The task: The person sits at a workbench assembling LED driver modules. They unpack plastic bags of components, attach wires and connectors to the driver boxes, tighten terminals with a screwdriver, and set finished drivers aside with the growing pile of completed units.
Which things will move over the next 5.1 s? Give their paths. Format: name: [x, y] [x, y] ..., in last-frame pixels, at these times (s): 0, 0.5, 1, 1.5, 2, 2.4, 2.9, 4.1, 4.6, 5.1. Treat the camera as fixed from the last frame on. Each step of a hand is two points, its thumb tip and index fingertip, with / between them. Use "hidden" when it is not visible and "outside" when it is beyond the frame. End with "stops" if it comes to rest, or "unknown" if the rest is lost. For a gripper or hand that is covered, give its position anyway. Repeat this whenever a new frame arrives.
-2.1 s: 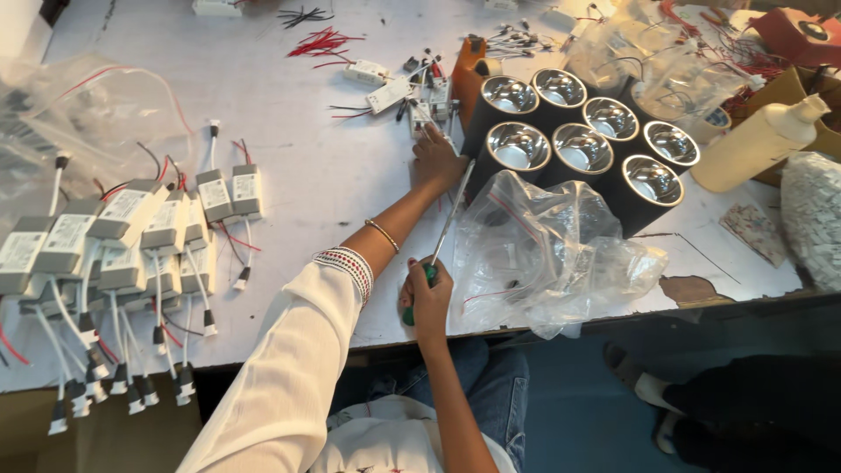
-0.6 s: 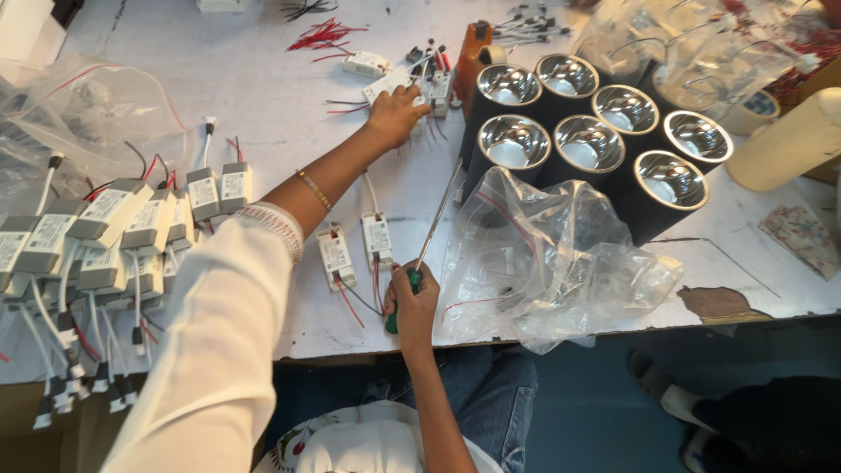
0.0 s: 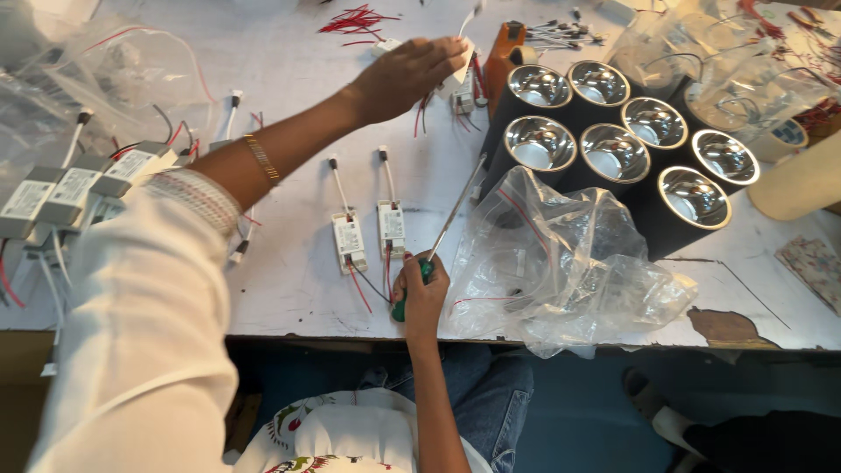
green-handled screwdriver: [430, 256] [429, 251] [427, 249] [445, 254] [460, 267] [462, 267] [464, 271] [454, 262] [453, 263] [444, 242]
white LED driver with wires: [453, 63] [296, 203] [326, 241] [364, 242] [374, 238] [372, 244] [377, 229] [324, 263] stops
white LED driver with wires: [348, 243] [348, 243] [348, 243] [384, 233] [398, 228] [394, 230] [395, 214] [357, 242] stops
white LED driver with wires: [390, 227] [390, 227] [390, 227] [407, 220] [405, 193] [407, 193] [415, 191] [371, 201] [341, 206] [337, 199]
left hand: [441, 73]/[474, 51] [276, 208]/[317, 207] [303, 247]/[376, 207] [336, 244]/[413, 202] [360, 262]/[410, 194] [359, 270]/[399, 218] [380, 254]/[396, 190] [370, 223]/[366, 192] [327, 233]/[343, 197] [328, 237]/[346, 208]
right hand: [408, 256]/[410, 272] [406, 253]/[408, 268] [404, 253]/[408, 269] [423, 254]/[423, 263] [436, 257]/[431, 271] [440, 258]/[434, 270] [442, 263]/[440, 265] [432, 256]/[427, 259] [436, 258]/[430, 264] [421, 234]/[423, 251]

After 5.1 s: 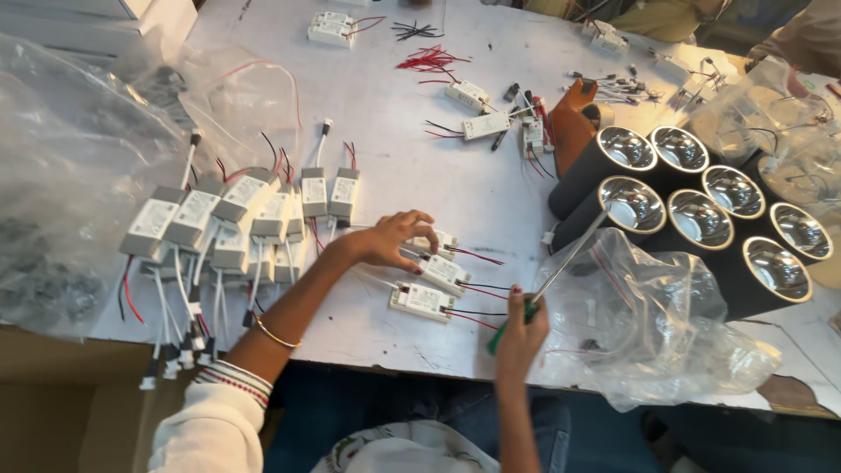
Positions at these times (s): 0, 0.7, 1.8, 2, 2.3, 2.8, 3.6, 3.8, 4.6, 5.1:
green-handled screwdriver: [537, 296] [511, 214] stops
white LED driver with wires: [431, 242] [414, 234] [414, 248] [411, 249] [412, 250] [411, 249] [410, 242] stops
clear plastic zip bag: [650, 322] [650, 322] [634, 326] [644, 335] [646, 327] [640, 345] [622, 320] stops
grey plastic end cap: hidden hidden hidden hidden hidden hidden hidden hidden [515, 233] [455, 292]
left hand: [416, 277]/[435, 249] [403, 236]/[394, 236] [387, 247]/[389, 234] [387, 248]/[392, 236] [387, 247]/[392, 237] [384, 247]/[391, 239] [377, 279]/[377, 284] [376, 289]/[385, 292] [389, 300]/[384, 305] [393, 303]/[392, 309]
right hand: [517, 286]/[513, 300] [504, 222]/[518, 217] [579, 337]/[587, 320] [614, 327]/[620, 323] [614, 297]/[626, 286] [614, 314]/[622, 307] [546, 327]/[548, 306] [498, 275]/[500, 254] [504, 245]/[518, 218] [453, 313]/[453, 280]

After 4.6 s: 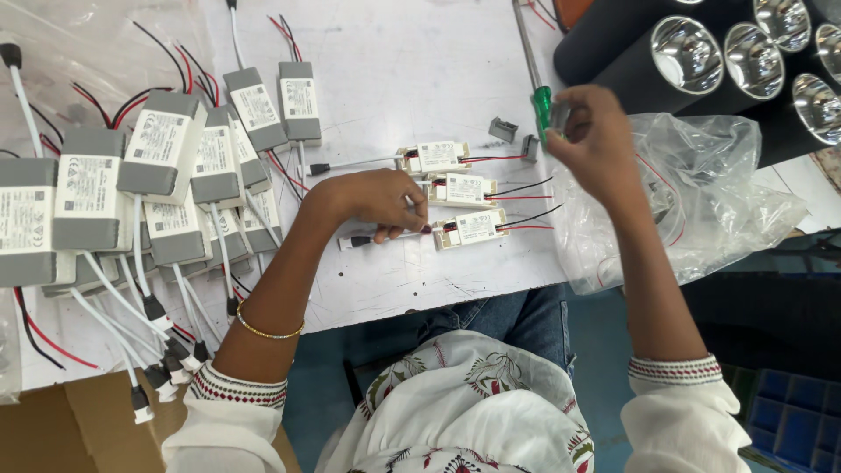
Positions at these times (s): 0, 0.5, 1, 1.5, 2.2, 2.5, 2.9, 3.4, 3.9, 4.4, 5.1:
white LED driver with wires: [470, 229] [470, 229] [465, 229] [457, 229] [464, 228] [462, 228] [464, 223] [488, 227] [495, 190] [489, 181] [533, 174]
grey plastic end cap: [557, 118] [511, 210] [494, 225] [470, 223] [453, 231] [452, 233] [455, 230] [475, 225] [482, 191] [474, 186] [567, 160]
left hand: [420, 229]/[412, 234] [426, 231]/[422, 237] [425, 232]/[424, 237] [417, 236]/[413, 241] [428, 235]/[403, 234] [426, 236]/[400, 237] [426, 235]/[402, 235] [453, 243]/[429, 228] [471, 205]/[468, 176] [460, 190]/[457, 170] [454, 216]/[472, 210]
right hand: [545, 136]/[560, 98] [514, 234]/[503, 195] [499, 252]/[491, 209] [474, 246]/[474, 194] [465, 251]/[439, 214] [458, 252]/[437, 219] [457, 255]/[446, 220] [465, 246]/[473, 212] [464, 208]/[491, 171] [450, 196]/[483, 176] [555, 155]/[540, 146]

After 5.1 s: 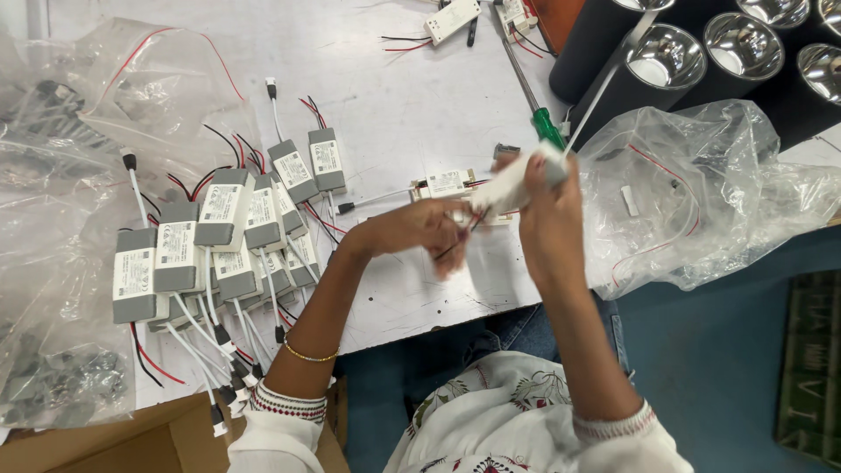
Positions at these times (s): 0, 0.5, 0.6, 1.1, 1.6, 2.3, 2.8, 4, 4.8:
white LED driver with wires: [515, 184] [486, 256] [485, 255] [489, 250] [484, 254] [488, 252] [475, 251] [484, 197] [479, 210]
grey plastic end cap: [553, 168] [514, 255] [514, 252] [518, 246] hidden hidden hidden hidden hidden
grey plastic end cap: [537, 163] [537, 163] [537, 163] [552, 148] [505, 249] [466, 253] [462, 250] [483, 203] [554, 94]
left hand: [459, 233]/[481, 227] [442, 251]/[441, 265] [441, 250]/[441, 264] [441, 247]/[445, 261] [446, 253]/[446, 265] [447, 254]/[442, 270] [444, 253]/[442, 270] [465, 204]/[472, 187] [470, 212]/[467, 198]
right hand: [539, 165]/[529, 160] [536, 216]/[545, 231] [549, 182]/[551, 171] [549, 161]/[558, 133] [497, 264]/[499, 243] [470, 274]/[456, 239] [470, 268]/[461, 246] [471, 219]/[486, 195] [462, 224]/[479, 209]

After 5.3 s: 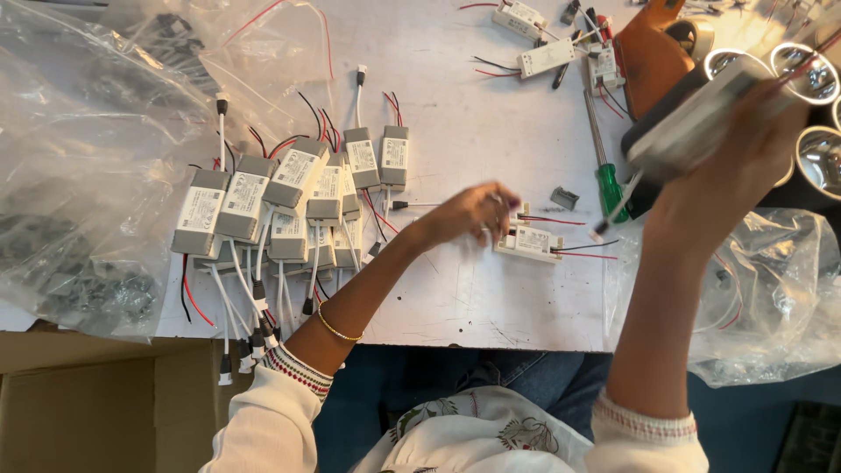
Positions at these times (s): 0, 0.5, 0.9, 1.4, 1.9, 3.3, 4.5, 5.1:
white LED driver with wires: [696, 121] [364, 128] [381, 126] stops
white LED driver with wires: [513, 212] [506, 202] [497, 209] [510, 209] [502, 190] [492, 192] [487, 188] [519, 172]
grey plastic end cap: [744, 76] [377, 99] [385, 105] stops
grey plastic end cap: [564, 198] [564, 198] [560, 193] [555, 186] [496, 186] [476, 190] [484, 184] [510, 169]
left hand: [515, 206]/[518, 210] [489, 198]/[481, 190] [486, 208]/[471, 199] [489, 221]/[489, 195] [473, 191]/[460, 183] [459, 195]/[454, 193] [482, 190]/[475, 173] [495, 187]/[476, 134]
right hand: [747, 110]/[732, 99] [371, 103]/[380, 90] [530, 153]/[555, 147] [563, 188]/[570, 182] [499, 193]/[492, 178] [480, 207]/[474, 184] [469, 201]/[485, 178] [486, 180]/[512, 157]

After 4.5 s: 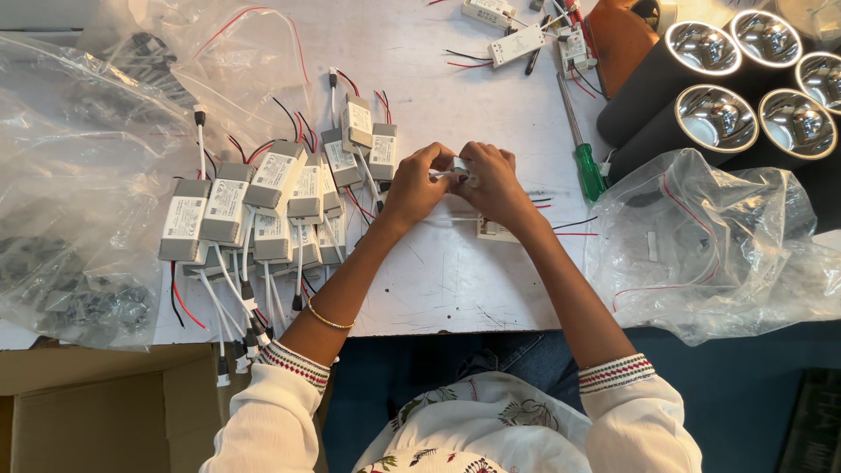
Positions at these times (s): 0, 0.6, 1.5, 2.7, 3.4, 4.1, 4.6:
white LED driver with wires: [461, 171] [484, 151] [481, 189] stops
clear plastic zip bag: [710, 247] [710, 247] [710, 247] [716, 259] [714, 258] [720, 276] [707, 257]
grey plastic end cap: [460, 168] [479, 150] [509, 187] stops
left hand: [461, 176]/[453, 160] [471, 171]/[447, 119] [447, 189]/[453, 178] [446, 190]/[445, 173] [446, 192]/[445, 174] [445, 192]/[446, 175] [451, 183]/[455, 179]
right hand: [450, 188]/[463, 164] [461, 165]/[484, 140] [527, 199]/[542, 196] [706, 225]/[711, 213] [694, 220]/[708, 207] [719, 243]/[738, 234] [633, 245]/[635, 232]

